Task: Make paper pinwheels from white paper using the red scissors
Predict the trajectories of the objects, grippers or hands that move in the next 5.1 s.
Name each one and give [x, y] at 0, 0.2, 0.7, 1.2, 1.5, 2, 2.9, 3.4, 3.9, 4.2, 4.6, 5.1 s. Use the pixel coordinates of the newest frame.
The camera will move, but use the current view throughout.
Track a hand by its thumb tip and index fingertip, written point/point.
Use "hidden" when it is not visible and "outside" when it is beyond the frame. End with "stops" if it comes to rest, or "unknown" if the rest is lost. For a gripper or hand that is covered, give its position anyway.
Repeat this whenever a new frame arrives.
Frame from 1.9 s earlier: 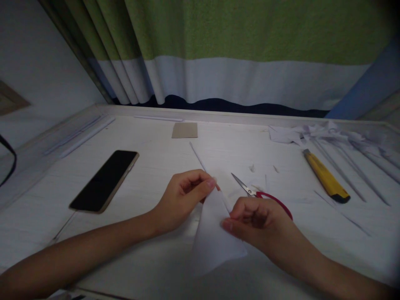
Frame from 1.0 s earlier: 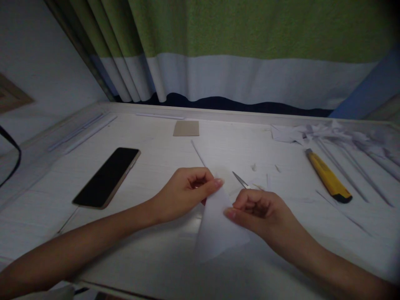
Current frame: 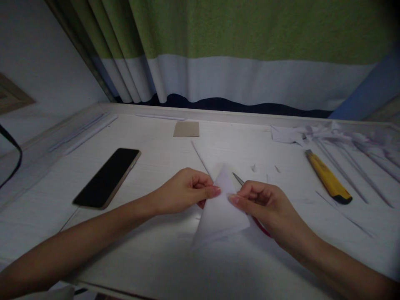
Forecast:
folded white paper triangle: [222, 211] [224, 207] [227, 201] [230, 188] [234, 181] [223, 215] [193, 205] [208, 199] [192, 185] [152, 162] [160, 146] [168, 150]
red-handled scissors: [251, 198] [251, 198] [251, 198] [251, 198] [251, 198] [251, 198] [256, 200] [239, 181] [237, 176] [228, 204] [242, 203] [245, 206]
left hand: [223, 191]/[211, 201] [223, 194]/[212, 205] [222, 199]/[209, 205] [218, 194]/[210, 201] [220, 188]/[216, 197] [237, 211]/[237, 213] [200, 187]/[205, 188] [209, 181]/[216, 185] [220, 210]/[204, 249] [196, 174]/[191, 216] [206, 148]/[211, 186] [213, 159]/[209, 203]
right hand: [231, 199]/[238, 204] [232, 195]/[239, 201] [235, 187]/[242, 195] [242, 178]/[247, 183] [245, 173]/[252, 181] [233, 196]/[241, 201] [261, 208]/[265, 207] [220, 201]/[226, 188] [222, 181]/[220, 182] [233, 210]/[214, 218] [245, 209]/[224, 229] [249, 216]/[229, 229]

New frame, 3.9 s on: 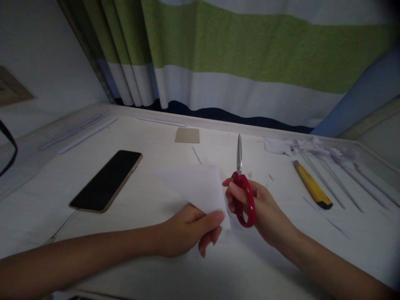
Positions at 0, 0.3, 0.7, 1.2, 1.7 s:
folded white paper triangle: [200, 188] [167, 166] [177, 151] [184, 155] [189, 151]
red-handled scissors: [241, 182] [235, 206] [249, 206] [250, 207] [253, 207]
left hand: [227, 212]/[212, 249] [209, 177]/[202, 217] [219, 155]/[220, 189] [226, 165]/[219, 204] [230, 164]/[222, 203]
right hand: [229, 186]/[226, 187] [243, 210]/[222, 219] [252, 210]/[231, 230] [256, 216]/[235, 230] [257, 215]/[239, 229]

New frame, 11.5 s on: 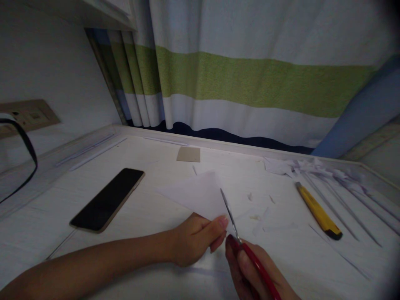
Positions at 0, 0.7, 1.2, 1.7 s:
left hand: [230, 216]/[209, 252] [228, 217]/[208, 253] [233, 222]/[208, 254] [234, 224]/[209, 257]

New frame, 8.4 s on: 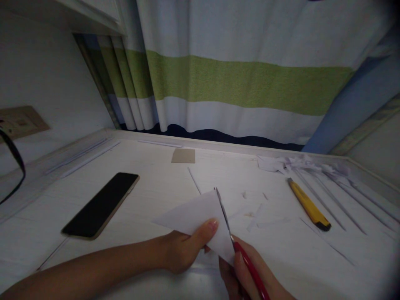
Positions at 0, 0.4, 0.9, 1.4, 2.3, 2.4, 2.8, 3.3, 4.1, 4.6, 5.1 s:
folded white paper triangle: [200, 217] [201, 217] [201, 218] [216, 235] [210, 223] [210, 219] [210, 217] [200, 196] [197, 192] [200, 194] [200, 194]
red-handled scissors: [233, 241] [234, 241] [242, 226] [254, 206] [256, 217] [252, 220] [250, 219] [232, 233] [224, 237] stops
left hand: [219, 218]/[209, 258] [219, 219]/[208, 256] [220, 222]/[215, 258] [233, 246]/[239, 255] [211, 191]/[207, 212] [210, 188]/[206, 208] [209, 187]/[202, 207] [197, 170]/[191, 189] [193, 166]/[189, 184] [196, 170]/[191, 186] [196, 169]/[192, 187]
right hand: [231, 250]/[218, 262] [231, 247]/[215, 264] [233, 227]/[231, 256] [231, 224]/[231, 211] [225, 228]/[234, 223] [223, 231]/[231, 225] [221, 233]/[230, 224] [231, 224]/[218, 245] [225, 247]/[215, 260] [222, 243]/[215, 261] [223, 239]/[217, 262]

